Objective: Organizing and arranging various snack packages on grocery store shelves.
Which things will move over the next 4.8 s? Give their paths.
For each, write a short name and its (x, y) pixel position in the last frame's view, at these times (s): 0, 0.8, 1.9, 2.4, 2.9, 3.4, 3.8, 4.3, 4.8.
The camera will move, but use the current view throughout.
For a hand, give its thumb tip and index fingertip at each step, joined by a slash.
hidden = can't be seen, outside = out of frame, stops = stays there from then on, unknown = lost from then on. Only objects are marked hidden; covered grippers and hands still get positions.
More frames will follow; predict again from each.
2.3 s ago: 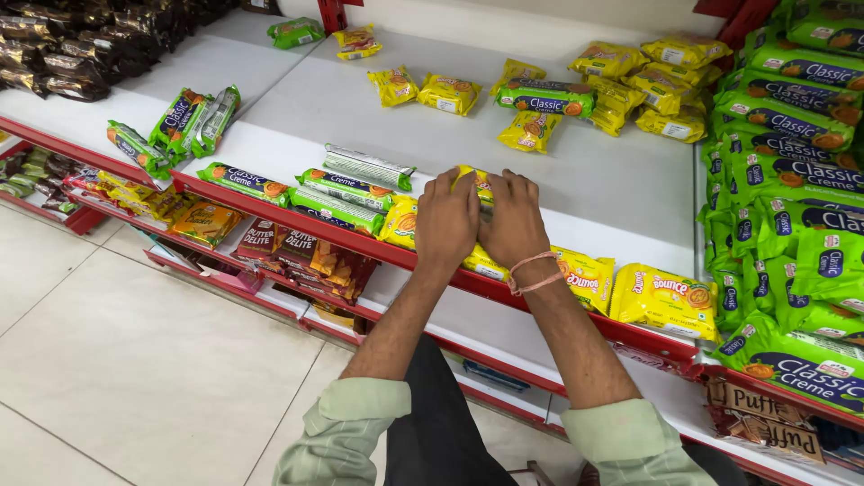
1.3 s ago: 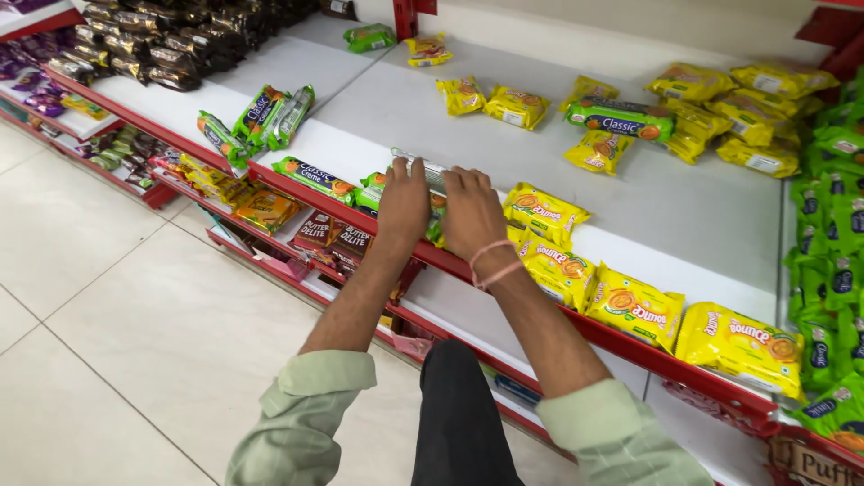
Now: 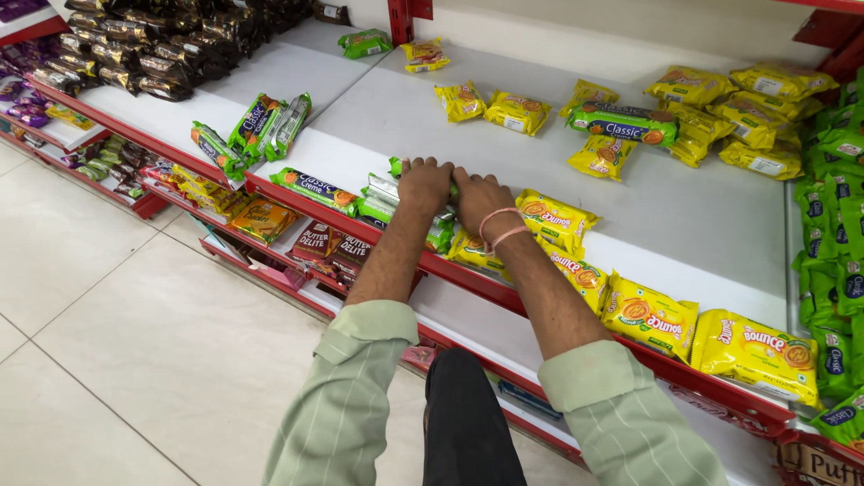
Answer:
green Classic Creme biscuit pack: (432, 180) (453, 172) (818, 274) outside outside outside outside outside outside
left hand: (443, 187)/(448, 169) (456, 176)/(463, 164) (750, 283)/(783, 233) outside outside outside outside outside outside
right hand: (458, 200)/(457, 177) (485, 201)/(482, 173) (832, 281)/(829, 221) outside outside outside outside outside outside

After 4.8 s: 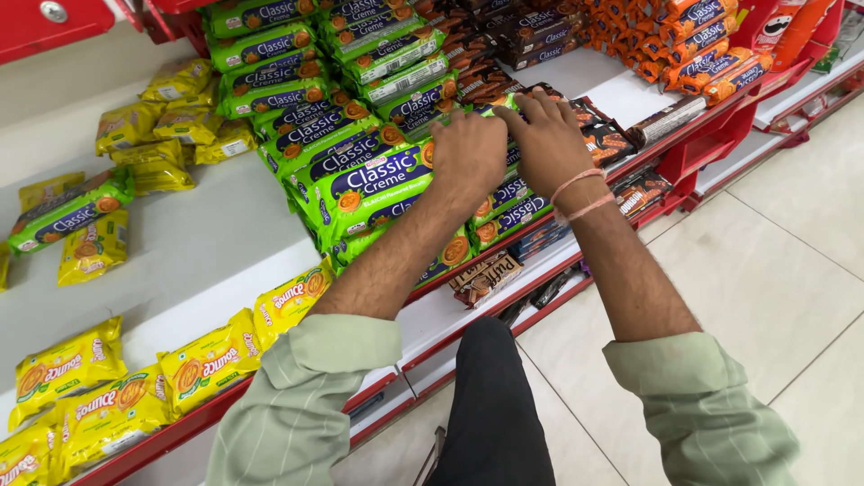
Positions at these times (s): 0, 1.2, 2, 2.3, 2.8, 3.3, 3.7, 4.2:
left hand: (486, 153)/(485, 138) (259, 206)/(225, 150) outside outside outside outside outside outside
right hand: (530, 144)/(499, 107) (284, 196)/(239, 137) (37, 384)/outside outside outside outside outside outside

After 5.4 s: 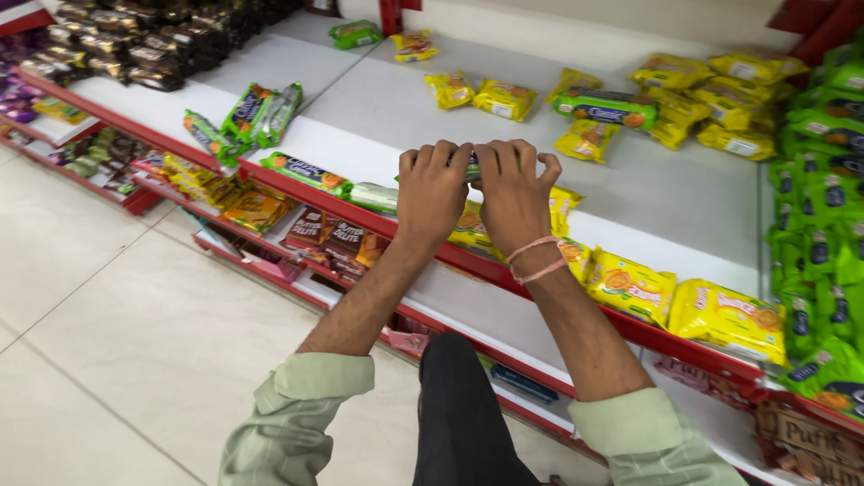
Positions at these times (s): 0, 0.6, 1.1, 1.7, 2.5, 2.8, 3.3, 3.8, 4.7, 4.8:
green Classic Creme biscuit pack: (470, 166) (643, 182) outside outside outside outside outside outside outside outside
left hand: (460, 180)/(468, 145) (627, 201)/(653, 158) (863, 250)/outside outside outside outside outside outside outside outside
right hand: (492, 187)/(480, 151) (649, 209)/(665, 167) outside outside outside outside outside outside outside outside

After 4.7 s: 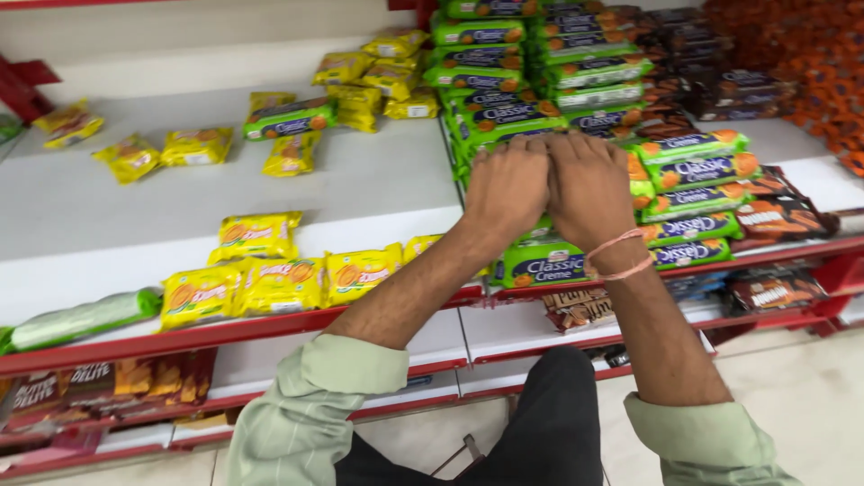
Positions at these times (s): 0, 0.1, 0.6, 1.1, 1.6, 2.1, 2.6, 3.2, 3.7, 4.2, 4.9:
green Classic Creme biscuit pack: (84, 320) (84, 320) (84, 320) (84, 320) (84, 320) (84, 320) (125, 309) (130, 307) (99, 315) (82, 319) (107, 314)
green Classic Creme biscuit pack: outside outside outside outside outside outside outside outside outside (15, 288) (107, 279)
left hand: (532, 170)/(531, 152) (530, 172)/(529, 153) (495, 176)/(495, 155) (327, 219)/(319, 197) (167, 291)/(153, 270) (126, 307)/(113, 291) (112, 299)/(112, 301) (106, 304)/(114, 307) (14, 288)/outside (30, 268)/(39, 283) (125, 275)/(131, 263)
right hand: (547, 166)/(544, 142) (544, 155)/(541, 144) (511, 164)/(503, 138) (342, 218)/(319, 178) (183, 285)/(153, 257) (142, 309)/(129, 292) (142, 313)/(123, 293) (139, 321)/(121, 296) (99, 336)/(85, 287) (104, 332)/(81, 307) (112, 322)/(84, 306)

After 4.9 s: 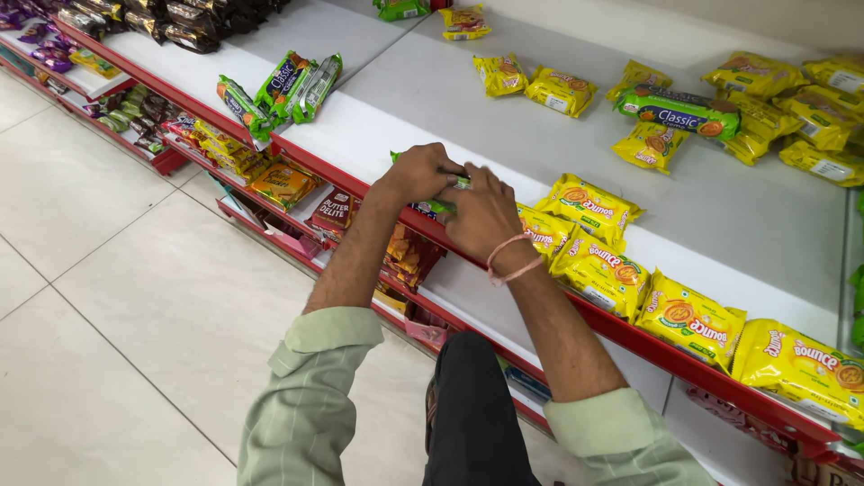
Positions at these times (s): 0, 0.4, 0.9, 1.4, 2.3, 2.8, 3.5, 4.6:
green Classic Creme biscuit pack: (432, 207) (438, 209) (430, 205) (436, 201) (506, 162) (588, 176) (722, 244) (769, 297)
green Classic Creme biscuit pack: (435, 174) (437, 183) (436, 184) (442, 178) (509, 139) (590, 153) (739, 219) (783, 273)
left hand: (452, 179)/(459, 171) (449, 179)/(455, 181) (422, 169)/(408, 161) (424, 157)/(412, 155) (504, 139)/(474, 116) (563, 167)/(589, 162) (727, 228)/(706, 201) (769, 283)/(770, 257)
right hand: (445, 220)/(434, 195) (441, 225)/(442, 204) (445, 221)/(438, 191) (445, 221)/(441, 187) (534, 156)/(510, 149) (613, 180)/(597, 162) (759, 255)/(773, 216) (787, 283)/(793, 276)

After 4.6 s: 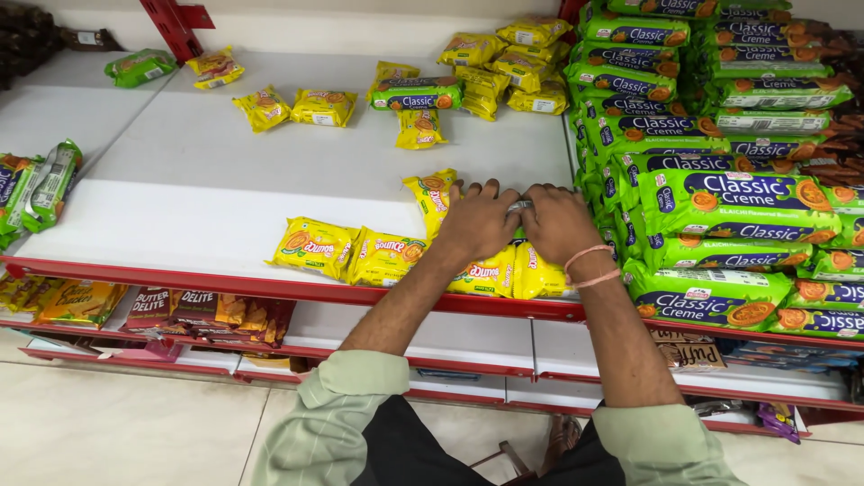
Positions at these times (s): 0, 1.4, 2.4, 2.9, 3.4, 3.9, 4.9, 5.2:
yellow Bounce biscuit packet: (435, 200) (388, 214) (390, 219) (393, 215) stops
green Classic Creme biscuit pack: (521, 227) (547, 237) stops
green Classic Creme biscuit pack: (521, 205) (540, 212) stops
left hand: (516, 216)/(513, 196) (418, 198)/(411, 194) (420, 202)/(404, 188) (422, 204)/(407, 195) (424, 204)/(410, 197) (428, 205)/(413, 198) (421, 207)/(409, 200) (421, 209)/(410, 199)
right hand: (527, 211)/(531, 204) (435, 223)/(432, 211) (431, 233)/(428, 197) (438, 236)/(429, 206) stops

